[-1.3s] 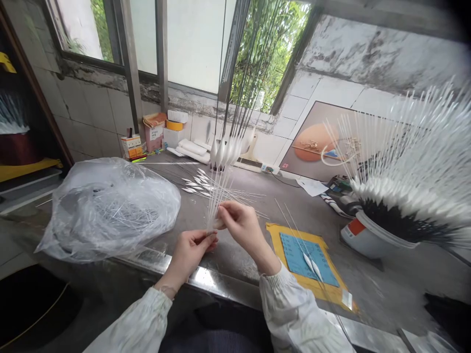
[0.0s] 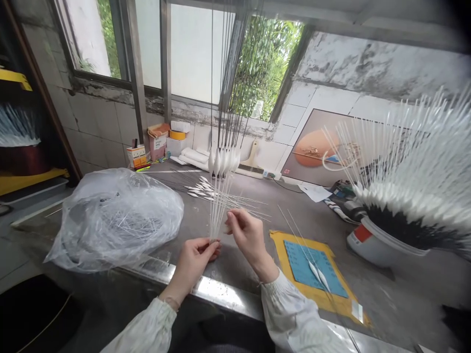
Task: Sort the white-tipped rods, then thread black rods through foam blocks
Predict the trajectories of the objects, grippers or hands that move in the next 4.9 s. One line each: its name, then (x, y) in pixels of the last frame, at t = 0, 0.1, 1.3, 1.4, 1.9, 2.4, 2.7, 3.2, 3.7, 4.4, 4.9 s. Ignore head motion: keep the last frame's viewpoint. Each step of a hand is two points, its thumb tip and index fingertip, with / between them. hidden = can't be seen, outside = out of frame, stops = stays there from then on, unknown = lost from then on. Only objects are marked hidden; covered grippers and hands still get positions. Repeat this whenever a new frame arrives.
right hand: (230, 216)/(227, 220) (234, 214)/(230, 217) (222, 209)/(225, 205) (224, 208)/(227, 203) (227, 206)/(230, 206) (236, 206)/(233, 208) (236, 212)/(232, 213) (232, 215)/(230, 217) (233, 205)/(225, 211) (232, 201)/(235, 199) (239, 197)/(238, 198)

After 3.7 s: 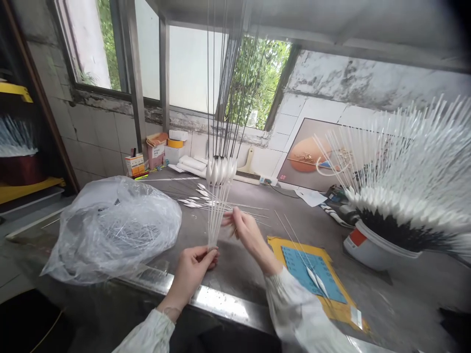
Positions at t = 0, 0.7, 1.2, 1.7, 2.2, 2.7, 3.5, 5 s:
bunch of white-tipped rods: (221, 171) (229, 169) (224, 168) (223, 166) (218, 166) (215, 164) (237, 168) (282, 188)
left hand: (220, 249)/(220, 247) (219, 248)/(220, 246) (218, 248)/(219, 245) (219, 248)/(219, 245) (220, 250)/(217, 244) (222, 252)/(217, 245) (241, 270)/(235, 267) (255, 278)/(252, 280)
right hand: (230, 211)/(223, 217) (230, 207)/(233, 206) (236, 203)/(235, 204) (238, 218)/(238, 217) (309, 249)/(313, 248) (298, 251)/(300, 246) (228, 250)/(221, 237) (250, 260)/(244, 253)

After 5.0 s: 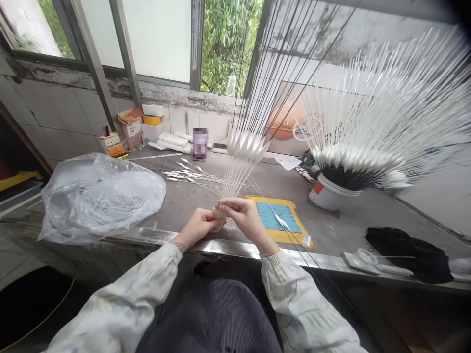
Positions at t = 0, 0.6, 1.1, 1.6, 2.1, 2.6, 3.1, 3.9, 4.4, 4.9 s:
bunch of white-tipped rods: (247, 147) (245, 142) (239, 144) (231, 140) (236, 144) (237, 145) (240, 142) (254, 137) (267, 212) (252, 209)
left hand: (227, 222)/(226, 225) (229, 224)/(226, 226) (227, 227)/(224, 232) (229, 226)/(226, 229) (227, 224)/(227, 227) (227, 224)/(224, 230) (224, 224)/(224, 220) (232, 240)/(227, 247) outside outside
right hand: (220, 207)/(217, 204) (220, 207)/(217, 205) (219, 210)/(214, 210) (220, 208)/(215, 207) (223, 215)/(220, 217) (217, 214)/(214, 210) (217, 215)/(213, 213) (221, 226)/(219, 223) (248, 327)/(243, 323) (347, 297)/(330, 288)

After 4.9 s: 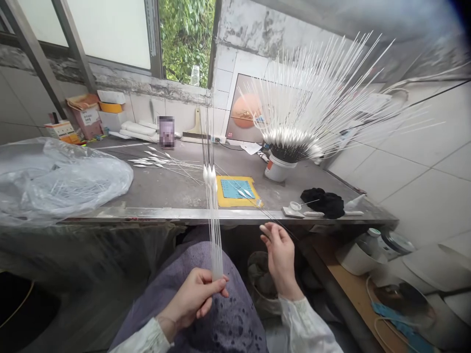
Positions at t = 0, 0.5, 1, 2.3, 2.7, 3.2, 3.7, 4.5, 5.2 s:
bunch of white-tipped rods: (210, 178) (225, 199) (221, 203) (219, 202) stops
left hand: (227, 277)/(226, 298) (232, 297)/(230, 320) (233, 297)/(230, 319) (235, 294)/(233, 317) (236, 294)/(235, 318) (236, 293)/(235, 316) (237, 294)/(235, 319) (237, 293)/(235, 318) (236, 290)/(238, 312)
right hand: (272, 225)/(265, 225) (217, 271)/(210, 280) (220, 259)/(213, 265) (220, 259)/(219, 267) (214, 271)/(213, 275) (220, 262)/(214, 266) (221, 259)/(215, 261) (219, 259)/(217, 265) (225, 255)/(218, 257)

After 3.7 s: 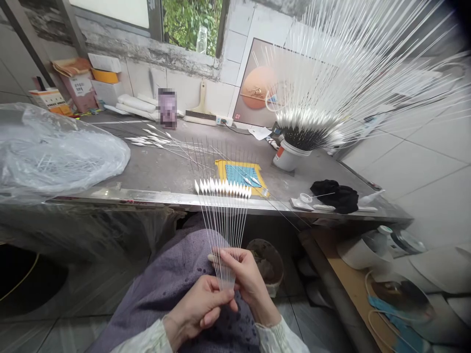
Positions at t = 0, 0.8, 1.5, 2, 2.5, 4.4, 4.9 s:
right hand: (222, 249)/(215, 250) (220, 250)/(217, 255) (227, 246)/(219, 247) (227, 245)/(219, 249) (243, 236)/(220, 251) (324, 189)/(322, 189) (325, 191)/(323, 192)

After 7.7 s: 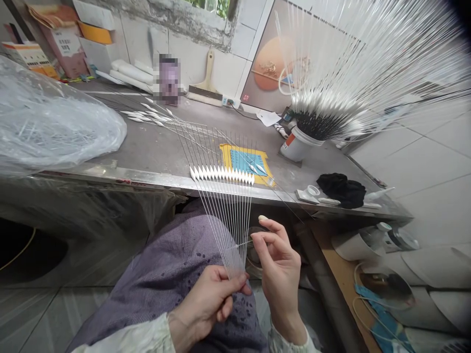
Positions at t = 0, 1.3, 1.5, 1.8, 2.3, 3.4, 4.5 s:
thin applicator stick: (244, 243) (259, 243) (262, 245) (265, 245) (257, 246) (257, 244) hidden
right hand: (256, 238)/(253, 240) (276, 237)/(274, 239) (279, 238)/(278, 240) (285, 239)/(283, 241) (272, 240)/(270, 243) (276, 237)/(273, 238) (246, 240)/(239, 247)

